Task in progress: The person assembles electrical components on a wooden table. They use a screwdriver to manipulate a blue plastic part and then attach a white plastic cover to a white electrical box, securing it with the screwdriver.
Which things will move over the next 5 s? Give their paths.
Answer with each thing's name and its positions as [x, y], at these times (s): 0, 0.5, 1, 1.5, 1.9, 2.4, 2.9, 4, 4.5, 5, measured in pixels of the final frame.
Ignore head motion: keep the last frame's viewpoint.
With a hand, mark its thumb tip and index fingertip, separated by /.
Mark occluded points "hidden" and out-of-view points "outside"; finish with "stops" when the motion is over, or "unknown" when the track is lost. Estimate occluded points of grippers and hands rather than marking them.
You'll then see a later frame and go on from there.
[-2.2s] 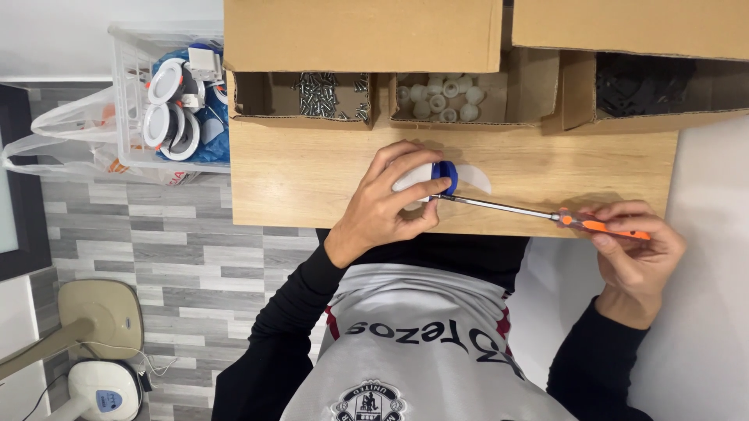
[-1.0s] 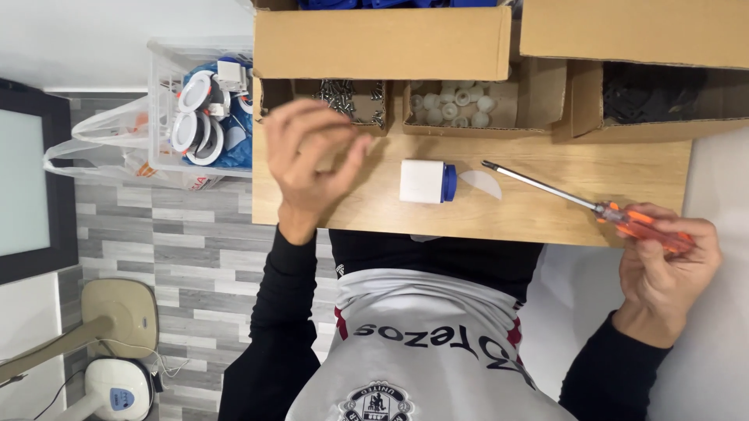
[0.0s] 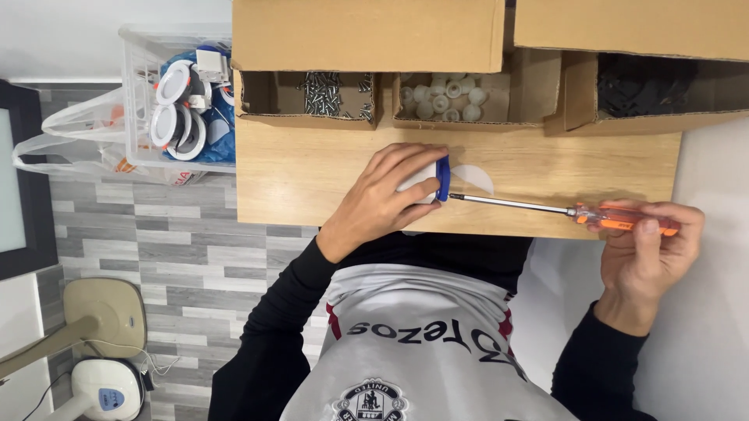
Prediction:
orange-handled screwdriver: [569, 212] [561, 214] [553, 215] [547, 215] [540, 217] [535, 225] [533, 234] [538, 230] stops
white electrical box: [417, 182] [416, 183] [416, 184] [418, 185] [420, 190] [420, 199] [415, 205] [427, 193] [419, 185] [413, 185]
blue plastic socket cover: [444, 179] [441, 179] [440, 179] [445, 181] [449, 188] [447, 201] [443, 208] [454, 191] [449, 181] [444, 185]
left hand: [445, 202]/[438, 182] [444, 205]/[443, 173] [443, 201]/[442, 180] [445, 204]/[446, 183] [444, 209]/[450, 190] [436, 217]/[447, 203] [434, 222]/[443, 208] [446, 211]/[455, 199] [437, 207]/[451, 190] [427, 206]/[441, 198]
right hand: [647, 218]/[650, 213] [635, 220]/[640, 214] [626, 218]/[625, 211] [597, 222]/[598, 213] [580, 240]/[592, 229] [572, 241]/[584, 230] [574, 240]/[578, 233] [592, 228]/[585, 222] [580, 238]/[592, 221] [570, 240]/[592, 229]

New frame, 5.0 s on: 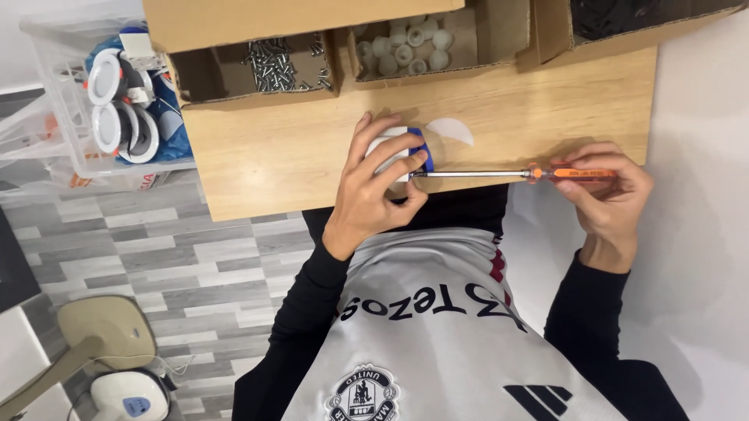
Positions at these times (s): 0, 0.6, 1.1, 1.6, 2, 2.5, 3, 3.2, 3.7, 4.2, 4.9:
orange-handled screwdriver: [523, 173] [525, 172] [520, 172] [527, 177] [531, 176] [549, 176] [587, 143] [570, 120] [533, 107] [527, 102] [554, 96]
white electrical box: [390, 156] [391, 156] [388, 151] [386, 152] [388, 151] [390, 153] [397, 156] [397, 156] [400, 159] [416, 155] [438, 129]
blue plastic socket cover: [421, 151] [421, 151] [418, 150] [415, 151] [415, 148] [418, 146] [428, 149] [428, 149] [429, 153] [439, 142] [477, 183]
left hand: [408, 175]/[421, 164] [408, 174]/[423, 166] [407, 175]/[419, 163] [407, 175]/[417, 161] [408, 172]/[418, 161] [423, 174]/[418, 171] [393, 142]/[388, 132] [299, 82]/[287, 77] [443, 189]/[430, 120] [456, 169]/[453, 107] [488, 228]/[464, 178]
right hand: [555, 183]/[576, 168] [559, 185]/[581, 163] [562, 182]/[577, 163] [574, 182]/[580, 168] [589, 167]/[575, 159] [600, 184]/[614, 169] [642, 153]/[659, 141] [612, 128]/[635, 120] [560, 120]/[584, 101] [553, 114]/[573, 100] [495, 160]/[489, 143]

